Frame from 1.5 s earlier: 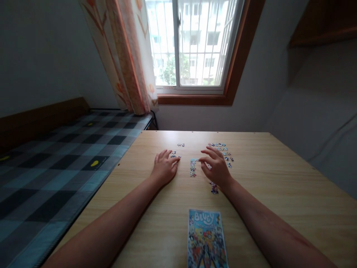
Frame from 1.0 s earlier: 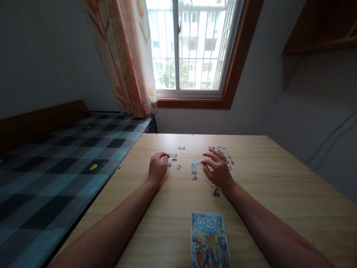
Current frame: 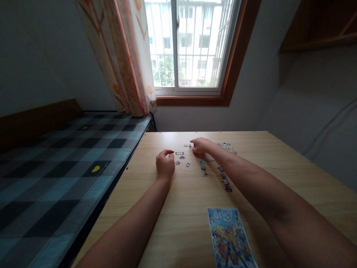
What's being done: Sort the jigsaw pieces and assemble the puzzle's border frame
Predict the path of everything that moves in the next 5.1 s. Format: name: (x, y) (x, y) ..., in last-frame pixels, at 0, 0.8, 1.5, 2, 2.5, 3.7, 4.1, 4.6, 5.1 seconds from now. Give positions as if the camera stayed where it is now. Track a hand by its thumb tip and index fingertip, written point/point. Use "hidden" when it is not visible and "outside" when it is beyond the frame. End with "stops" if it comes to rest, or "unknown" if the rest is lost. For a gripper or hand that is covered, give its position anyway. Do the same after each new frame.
blue and white jigsaw piece: (190, 146) (192, 147) (206, 183) (207, 188) (206, 188) (192, 182) stops
multicolored jigsaw piece: (186, 145) (186, 145) (186, 145) (186, 145) (186, 145) (186, 145) (186, 145) (186, 146) (197, 152)
right hand: (194, 149)/(190, 142) (187, 144)/(189, 143) (208, 185)/(198, 180) (213, 183)/(208, 181) (209, 188)/(208, 190) (195, 178)/(191, 176) (193, 146)/(189, 144) (188, 148)/(186, 147) (197, 154)/(197, 154)

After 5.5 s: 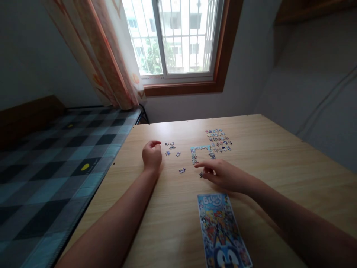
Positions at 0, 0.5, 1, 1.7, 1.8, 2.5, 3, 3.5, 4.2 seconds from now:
multicolored jigsaw piece: (201, 175) (202, 175) (203, 174) (203, 164) (204, 165) (202, 165) (194, 161) (196, 164) (197, 164)
left hand: (158, 146)/(161, 143) (159, 146)/(162, 143) (159, 146)/(162, 144) (202, 168)/(204, 162) (202, 168)/(204, 163) (199, 165)/(200, 163) (193, 162)/(193, 161) (194, 164)/(195, 165) (194, 164)/(196, 167)
right hand: (204, 175)/(196, 171) (205, 173)/(199, 175) (207, 173)/(199, 169) (206, 165)/(206, 164) (206, 166)/(207, 164) (207, 163)/(205, 162) (210, 159)/(205, 160) (206, 163)/(200, 165) (203, 166)/(196, 165)

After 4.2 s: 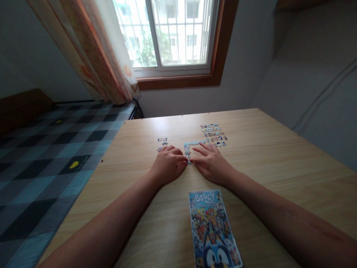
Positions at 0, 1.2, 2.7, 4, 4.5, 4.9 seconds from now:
left hand: (186, 162)/(189, 164) (187, 163)/(188, 163) (177, 160)/(188, 158) (173, 158)/(170, 163) (172, 170)/(170, 169) (172, 168)/(171, 169)
right hand: (196, 163)/(189, 162) (197, 162)/(190, 161) (206, 154)/(199, 155) (217, 143)/(210, 145) stops

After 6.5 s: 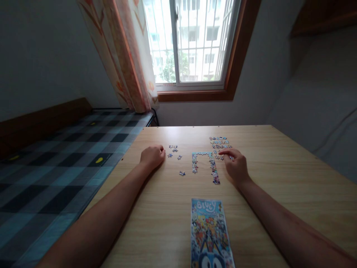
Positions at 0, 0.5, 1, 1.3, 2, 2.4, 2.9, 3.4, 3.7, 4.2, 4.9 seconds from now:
dark blue jigsaw piece: (170, 156) (171, 155) (170, 155) (178, 149) (191, 159) (194, 162) (194, 163) (165, 160) stops
left hand: (165, 151)/(163, 153) (172, 155)/(171, 155) (171, 155)/(168, 154) (177, 150)/(177, 152) (190, 159)/(188, 161) (193, 161)/(190, 165) (191, 162)/(189, 166) (166, 161)/(161, 161) (166, 156)/(161, 160) (177, 159)/(178, 154) (175, 161)/(176, 161)
right hand: (225, 155)/(220, 155) (227, 155)/(221, 155) (227, 156)/(220, 157) (221, 158)/(212, 157) (208, 165)/(203, 166) (204, 166)/(201, 167) (203, 167)/(201, 168) (205, 165)/(203, 166) (206, 163)/(203, 165) stops

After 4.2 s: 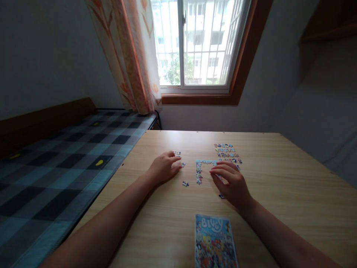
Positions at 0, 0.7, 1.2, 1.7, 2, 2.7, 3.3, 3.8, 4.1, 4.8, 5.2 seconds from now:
light blue patterned jigsaw piece: (182, 165) (180, 165) (194, 167) (203, 175) (202, 175) (199, 183) (199, 183) (202, 185) stops
left hand: (180, 166)/(181, 161) (178, 168)/(179, 168) (193, 166)/(193, 165) (203, 173)/(202, 168) (203, 176)/(203, 169) (191, 177)/(200, 181) (191, 178)/(200, 182) (191, 178)/(200, 182) (180, 160)/(186, 159) (172, 168)/(170, 166) (171, 169)/(170, 166)
right hand: (214, 174)/(210, 175) (214, 174)/(211, 176) (212, 177)/(208, 177) (208, 180)/(207, 179) (208, 180)/(205, 181) (202, 186)/(201, 189) (202, 186)/(199, 188) (206, 181)/(201, 181) (214, 174)/(209, 174) (216, 174)/(212, 174) (217, 173)/(212, 173)

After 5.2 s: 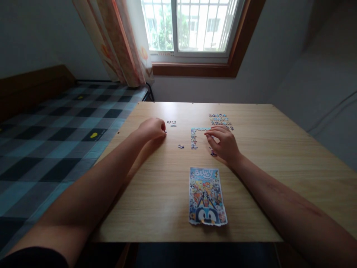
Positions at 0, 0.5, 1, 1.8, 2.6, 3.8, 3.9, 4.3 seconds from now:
dark blue jigsaw piece: (165, 132) (192, 138) (193, 142) (193, 149) stops
left hand: (165, 136)/(164, 134) (190, 139)/(192, 136) (192, 141)/(194, 139) (191, 145)/(193, 146) (191, 144)/(193, 145) (182, 141)/(181, 143) (181, 143)/(180, 144) (178, 146)/(180, 147)
right hand: (207, 135)/(203, 136) (198, 143)/(194, 143) (195, 145)/(193, 147) (195, 151)/(193, 155) (208, 137)/(205, 138) (221, 130)/(217, 133) (221, 131)/(217, 133) (210, 138)/(206, 140)

